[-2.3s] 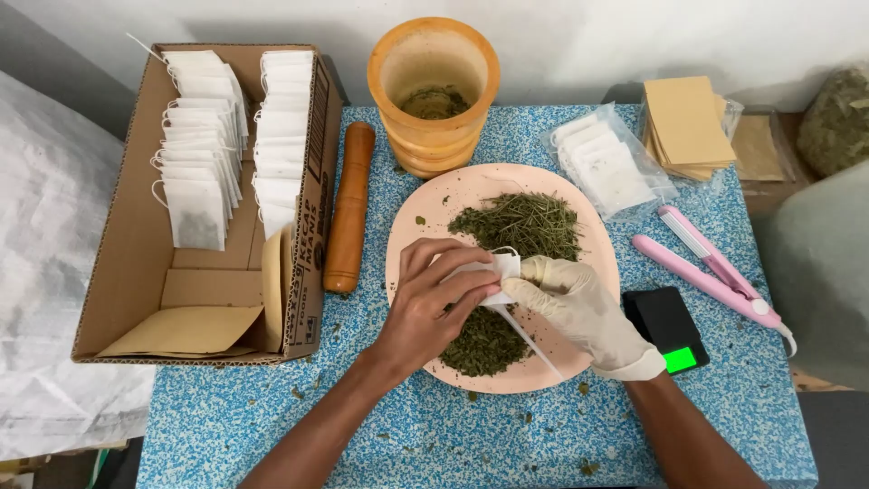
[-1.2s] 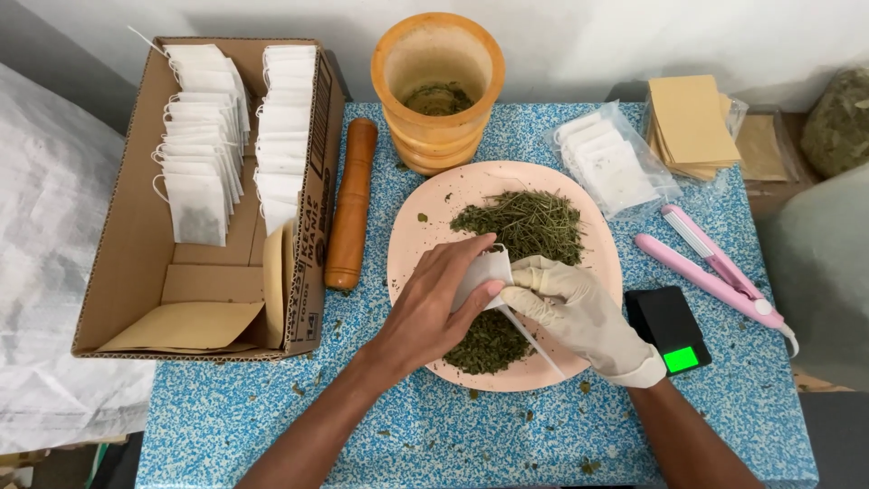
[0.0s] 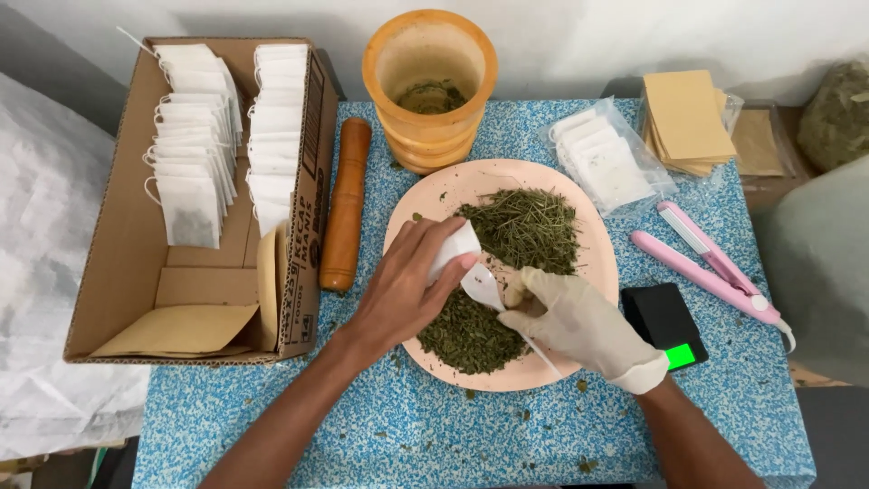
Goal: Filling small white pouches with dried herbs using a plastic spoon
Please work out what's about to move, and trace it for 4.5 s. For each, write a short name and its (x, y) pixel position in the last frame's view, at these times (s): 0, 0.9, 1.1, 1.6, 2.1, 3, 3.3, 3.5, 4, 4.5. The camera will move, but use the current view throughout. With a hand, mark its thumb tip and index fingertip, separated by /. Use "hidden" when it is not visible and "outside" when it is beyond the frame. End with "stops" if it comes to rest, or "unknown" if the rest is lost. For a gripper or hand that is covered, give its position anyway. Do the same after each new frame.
small white drawstring pouch: (455, 250) (434, 257) (437, 257) (444, 263) (445, 264) (459, 281) (462, 281) (461, 280) (448, 269) (442, 263)
white plastic spoon: (513, 323) (523, 308) (538, 306) (561, 269) (535, 277) (577, 245) (554, 238) (520, 255) (556, 243) (521, 264)
left hand: (470, 264)/(465, 223) (449, 268)/(446, 232) (453, 272)/(447, 233) (459, 283)/(453, 238) (462, 285)/(456, 241) (478, 310)/(472, 251) (479, 310)/(472, 251) (476, 310)/(470, 252) (466, 295)/(455, 238) (460, 289)/(446, 238)
right hand: (506, 320)/(511, 306) (542, 309)/(508, 290) (531, 334)/(520, 283) (559, 269)/(544, 253) (537, 273)/(519, 270) (580, 233)/(562, 232) (546, 239)/(529, 234) (514, 260)/(503, 256) (562, 237)/(532, 245) (530, 263)/(506, 263)

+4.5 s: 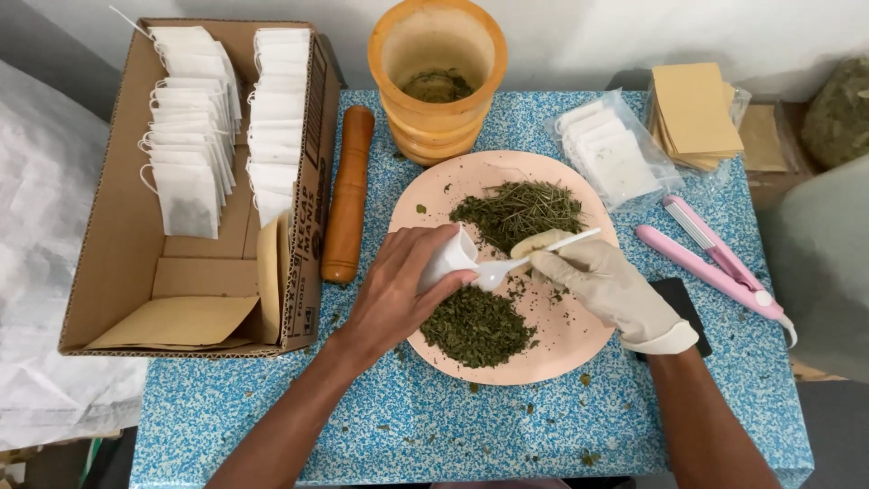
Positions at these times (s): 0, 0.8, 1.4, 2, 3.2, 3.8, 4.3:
small white drawstring pouch: (451, 257) (455, 259) (466, 273) (469, 274) (459, 264) (456, 260) (464, 267)
white plastic spoon: (531, 258) (570, 242) (564, 232) (529, 293) (533, 254) (550, 246) (583, 228)
left hand: (469, 283)/(456, 231) (475, 288)/(461, 231) (481, 302)/(475, 243) (486, 304)/(477, 247) (476, 288)/(468, 237) (475, 284)/(464, 234) (479, 295)/(472, 236)
right hand: (541, 258)/(516, 257) (583, 224)/(556, 227) (576, 223)/(547, 223) (522, 294)/(512, 280) (534, 239)/(515, 255) (566, 222)/(536, 241) (600, 208)/(570, 214)

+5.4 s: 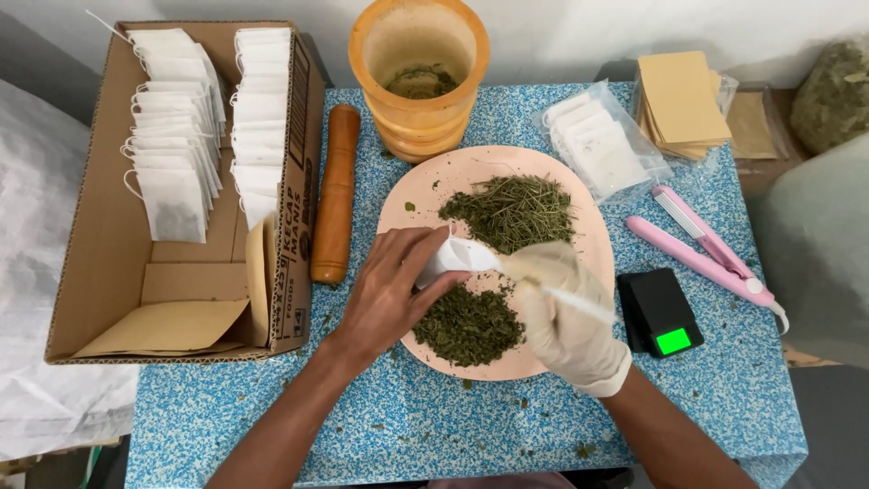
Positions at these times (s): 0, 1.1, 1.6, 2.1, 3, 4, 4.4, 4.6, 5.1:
white plastic spoon: (530, 281) (516, 265) (525, 255) (566, 221) (536, 254) (517, 264) (557, 232) (555, 222) (523, 244)
left hand: (460, 281)/(450, 235) (460, 281)/(453, 236) (460, 280)/(447, 233) (460, 280)/(449, 233) (454, 274)/(448, 229) (442, 263)/(439, 221) (445, 262)/(439, 227) (447, 265)/(441, 234) (440, 267)/(440, 227)
right hand: (539, 278)/(507, 264) (523, 255)/(506, 262) (533, 243)/(516, 252) (580, 208)/(560, 210) (541, 262)/(519, 238) (522, 252)/(504, 253) (571, 218)/(553, 223) (573, 211)/(553, 212) (532, 244)/(512, 226)

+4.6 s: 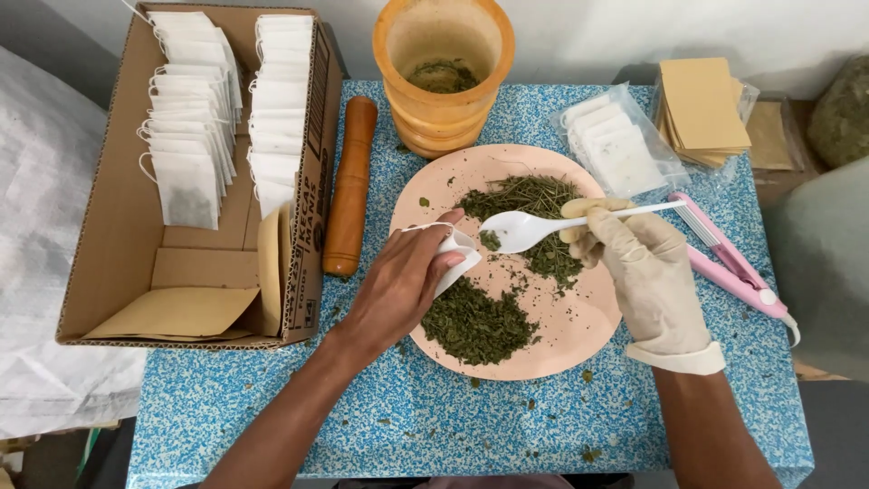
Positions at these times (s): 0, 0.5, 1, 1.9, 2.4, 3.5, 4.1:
small white drawstring pouch: (454, 258) (455, 261) (445, 253) (446, 249) (467, 270) (489, 256) (493, 257)
white plastic spoon: (577, 221) (546, 242) (547, 258) (520, 310) stops
left hand: (465, 260)/(460, 229) (458, 262)/(458, 222) (470, 272)/(455, 203) (467, 264)/(455, 210) (484, 292)/(480, 228) (470, 263)/(477, 233) (476, 263)/(478, 264)
right hand: (595, 211)/(574, 212) (553, 243)/(534, 224) (556, 266)/(539, 251) (527, 391)/(509, 299) (477, 294)/(482, 258) (515, 246)/(515, 240) (512, 251)/(516, 247)

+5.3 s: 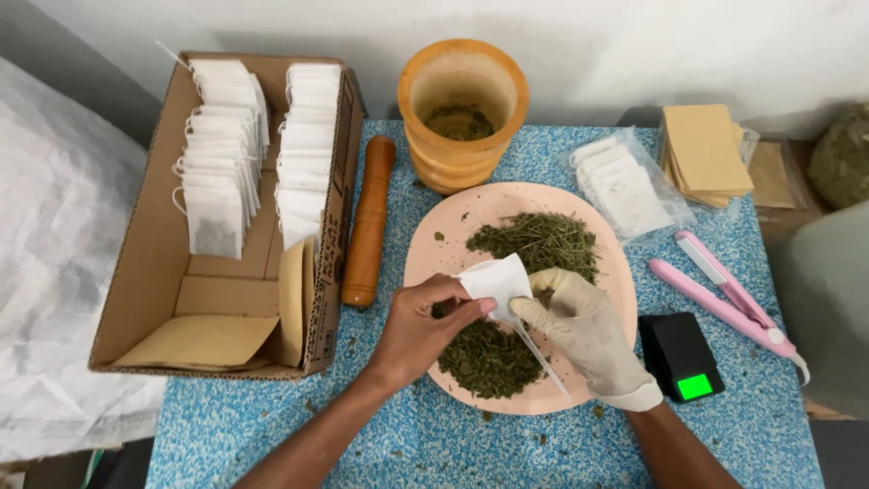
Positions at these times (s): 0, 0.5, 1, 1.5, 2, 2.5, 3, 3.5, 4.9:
small white drawstring pouch: (497, 285) (503, 288) (501, 286) (496, 292) (491, 288) (510, 284) (504, 286) (507, 284) (514, 291)
left hand: (494, 303)/(488, 312) (487, 302)/(483, 310) (490, 302)/(488, 305) (494, 313)/(496, 292) (494, 308)/(497, 285) (494, 308)/(487, 302) (502, 307)/(502, 311) (498, 310)/(486, 320) (492, 306)/(491, 314)
right hand: (512, 300)/(517, 285) (497, 305)/(500, 294) (506, 302)/(508, 300) (502, 313)/(503, 303) (506, 314)/(506, 308) (495, 312)/(499, 303) (491, 314)/(491, 305) (488, 315)/(490, 301) (477, 305)/(479, 295)

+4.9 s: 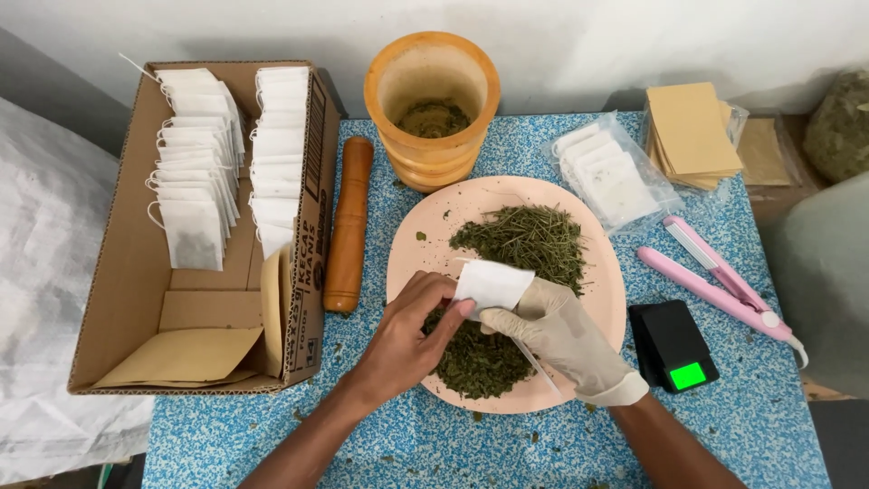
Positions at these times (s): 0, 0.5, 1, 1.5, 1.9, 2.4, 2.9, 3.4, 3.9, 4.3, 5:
small white drawstring pouch: (492, 288) (481, 279) (478, 278) (487, 282) (483, 295) (479, 302) (474, 300) (478, 293) (476, 291) (480, 275) (484, 277)
left hand: (469, 305)/(469, 313) (475, 310)/(466, 321) (470, 305)/(466, 317) (470, 310)/(463, 314) (465, 304)/(458, 316) (449, 287)/(441, 259) (437, 279)/(449, 281) (443, 285)/(454, 288) (444, 285)/(456, 287) (466, 305)/(464, 310) (470, 308)/(460, 313)
right hand: (454, 304)/(458, 294) (478, 301)/(473, 295) (477, 307)/(471, 303) (471, 303)/(474, 288) (475, 307)/(474, 292) (483, 316)/(481, 296) (482, 310)/(483, 300) (473, 303)/(476, 300) (471, 309)/(473, 297) (479, 299)/(480, 294) (474, 305)/(474, 293)

